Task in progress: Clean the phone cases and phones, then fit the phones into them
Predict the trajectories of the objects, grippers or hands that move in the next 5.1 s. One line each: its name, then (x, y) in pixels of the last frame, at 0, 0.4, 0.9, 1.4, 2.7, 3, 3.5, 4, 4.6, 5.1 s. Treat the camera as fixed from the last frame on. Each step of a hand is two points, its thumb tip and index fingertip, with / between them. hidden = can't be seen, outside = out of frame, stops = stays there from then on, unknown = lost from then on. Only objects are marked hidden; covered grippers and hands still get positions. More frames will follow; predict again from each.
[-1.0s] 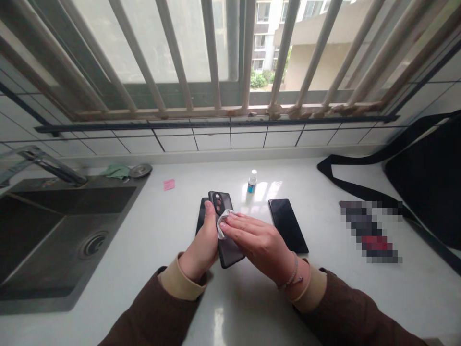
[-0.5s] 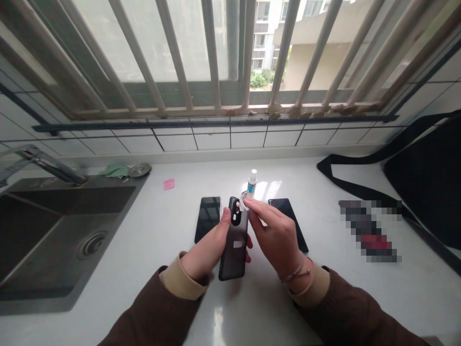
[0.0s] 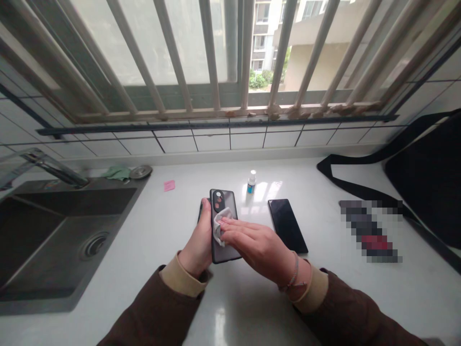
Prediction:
translucent phone case with black rim: (225, 226) (230, 241) (224, 248) (231, 240) (229, 229) (222, 231) (198, 214) (184, 203) (232, 222) (244, 227)
gray cleaning cloth: (220, 227) (238, 205) (246, 206) (246, 198) (243, 209) (238, 217) (231, 233) (222, 257) (244, 218) (248, 221)
left hand: (210, 198)/(235, 207) (231, 208)/(246, 244) (233, 213)/(246, 248) (231, 208)/(250, 224) (225, 206)/(237, 203) (221, 207)/(229, 199) (195, 199)/(195, 189) (208, 201)/(179, 189) (232, 210)/(227, 198) (249, 235)/(238, 198)
right hand: (231, 239)/(218, 240) (252, 215)/(235, 205) (252, 210)/(243, 203) (254, 205)/(247, 195) (241, 211)/(237, 210) (235, 218)/(231, 219) (228, 224)/(232, 229) (223, 245)/(228, 247) (247, 210)/(243, 210) (254, 213)/(248, 213)

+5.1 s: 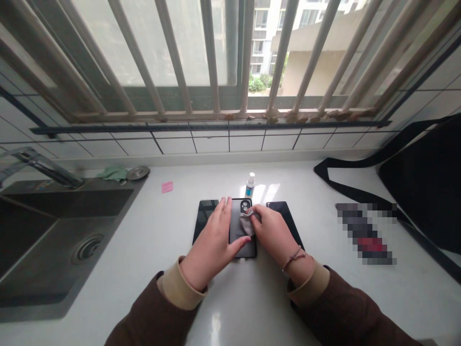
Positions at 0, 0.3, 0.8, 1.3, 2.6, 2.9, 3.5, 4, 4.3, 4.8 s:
gray cleaning cloth: (246, 223) (248, 224) (276, 195) (276, 199) (265, 199) (244, 202) (226, 221) (236, 203) (226, 224) (229, 206)
black smartphone: (287, 219) (287, 219) (287, 219) (283, 233) (256, 233) (252, 234) (230, 218) (238, 227) (223, 212) (237, 225)
left hand: (247, 238)/(236, 201) (250, 260)/(250, 217) (258, 259)/(255, 218) (288, 261)/(282, 232) (243, 217)/(273, 231) (241, 215)/(260, 221) (215, 207)/(235, 205) (221, 211)/(238, 204) (211, 203)/(237, 201) (220, 208)/(240, 202)
right hand: (252, 215)/(246, 215) (254, 213)/(247, 214) (282, 192)/(278, 194) (284, 198)/(282, 199) (271, 192)/(267, 194) (254, 209)/(242, 204) (235, 234)/(217, 229) (237, 225)/(227, 205) (229, 245)/(219, 231) (228, 238)/(225, 207)

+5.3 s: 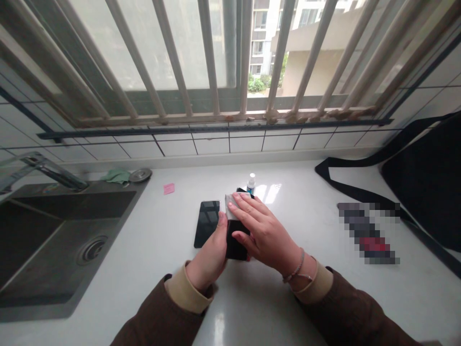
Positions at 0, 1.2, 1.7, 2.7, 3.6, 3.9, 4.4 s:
gray cleaning cloth: (234, 205) (253, 200) (257, 201) hidden (251, 204) (253, 204) (246, 217)
black smartphone: hidden (242, 233) (242, 228) (235, 220) (239, 224) (240, 226) (236, 222)
right hand: (233, 235)/(228, 206) (256, 197)/(251, 194) (260, 195)/(253, 196) unknown

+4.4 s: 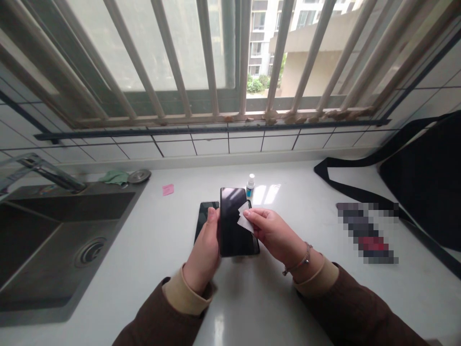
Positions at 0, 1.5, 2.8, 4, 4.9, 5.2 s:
gray cleaning cloth: (246, 217) (229, 250) (220, 228) (228, 222) (248, 222) (251, 230)
black smartphone: (236, 223) (199, 226) (224, 254) hidden (212, 229) (215, 229)
left hand: (216, 205)/(235, 203) (156, 214)/(191, 204) (213, 206)/(238, 214) unknown
right hand: (243, 212)/(242, 224) (226, 242)/(227, 245) (218, 278)/(208, 231) (232, 241)/(221, 220) (249, 205)/(241, 210) (244, 211)/(241, 213)

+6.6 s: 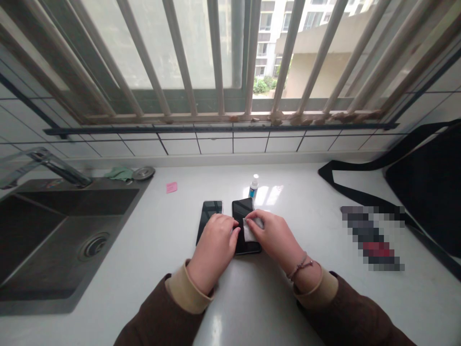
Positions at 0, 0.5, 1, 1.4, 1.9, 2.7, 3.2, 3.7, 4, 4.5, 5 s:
gray cleaning cloth: (251, 230) (256, 219) (268, 196) stops
black smartphone: (246, 227) (246, 227) (246, 227) (246, 227) (243, 227) (239, 240) (237, 235) (227, 210) (226, 207) (224, 210) (247, 239)
left hand: (241, 229)/(244, 229) (238, 228)/(244, 229) (235, 228)/(240, 228) (235, 227)/(239, 226) (235, 226)/(238, 222) (227, 205)/(234, 210) (219, 202)/(227, 211) (204, 198)/(214, 203) (202, 199)/(212, 201) (203, 198)/(211, 203) (229, 212)/(228, 215)
right hand: (249, 220)/(245, 222) (258, 210)/(255, 212) (272, 196)/(275, 186) (263, 205)/(263, 206) (249, 217)/(246, 221) (242, 216)/(240, 223) (243, 213)/(241, 229) (255, 203)/(247, 228) (248, 208)/(241, 213) (247, 209)/(241, 212) (246, 212)/(248, 224)

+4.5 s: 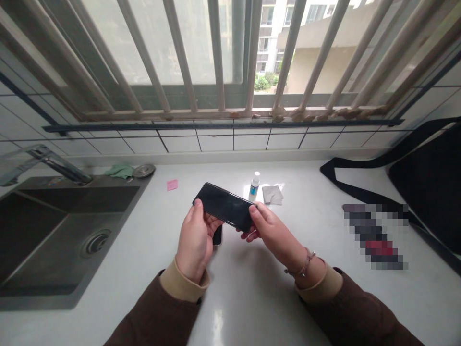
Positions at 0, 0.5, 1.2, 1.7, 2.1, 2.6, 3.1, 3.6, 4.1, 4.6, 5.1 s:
black smartphone: (225, 207) (249, 236) (251, 232) (250, 245) stops
smartphone in clear case: (218, 235) (218, 235) (216, 215) (243, 216) (242, 232) (233, 221) (236, 214) (234, 210) (229, 204) (224, 211) (212, 217)
left hand: (203, 195)/(212, 200) (230, 209)/(228, 212) (222, 222)/(211, 204) (248, 230)/(245, 212) (233, 206)/(237, 205) (215, 198)/(220, 205) (217, 199)/(223, 203) (215, 199)/(222, 203) (208, 196)/(214, 200) (222, 200)/(221, 205) (223, 214)/(198, 193)
right hand: (248, 206)/(242, 209) (247, 209)/(249, 222) (256, 213)/(261, 205) (250, 203)/(249, 217) (251, 205)/(250, 220) (248, 206)/(244, 236) (260, 198)/(253, 230) (257, 199)/(251, 219) (239, 219)/(244, 213) (232, 236)/(237, 216) (239, 226)/(241, 212)

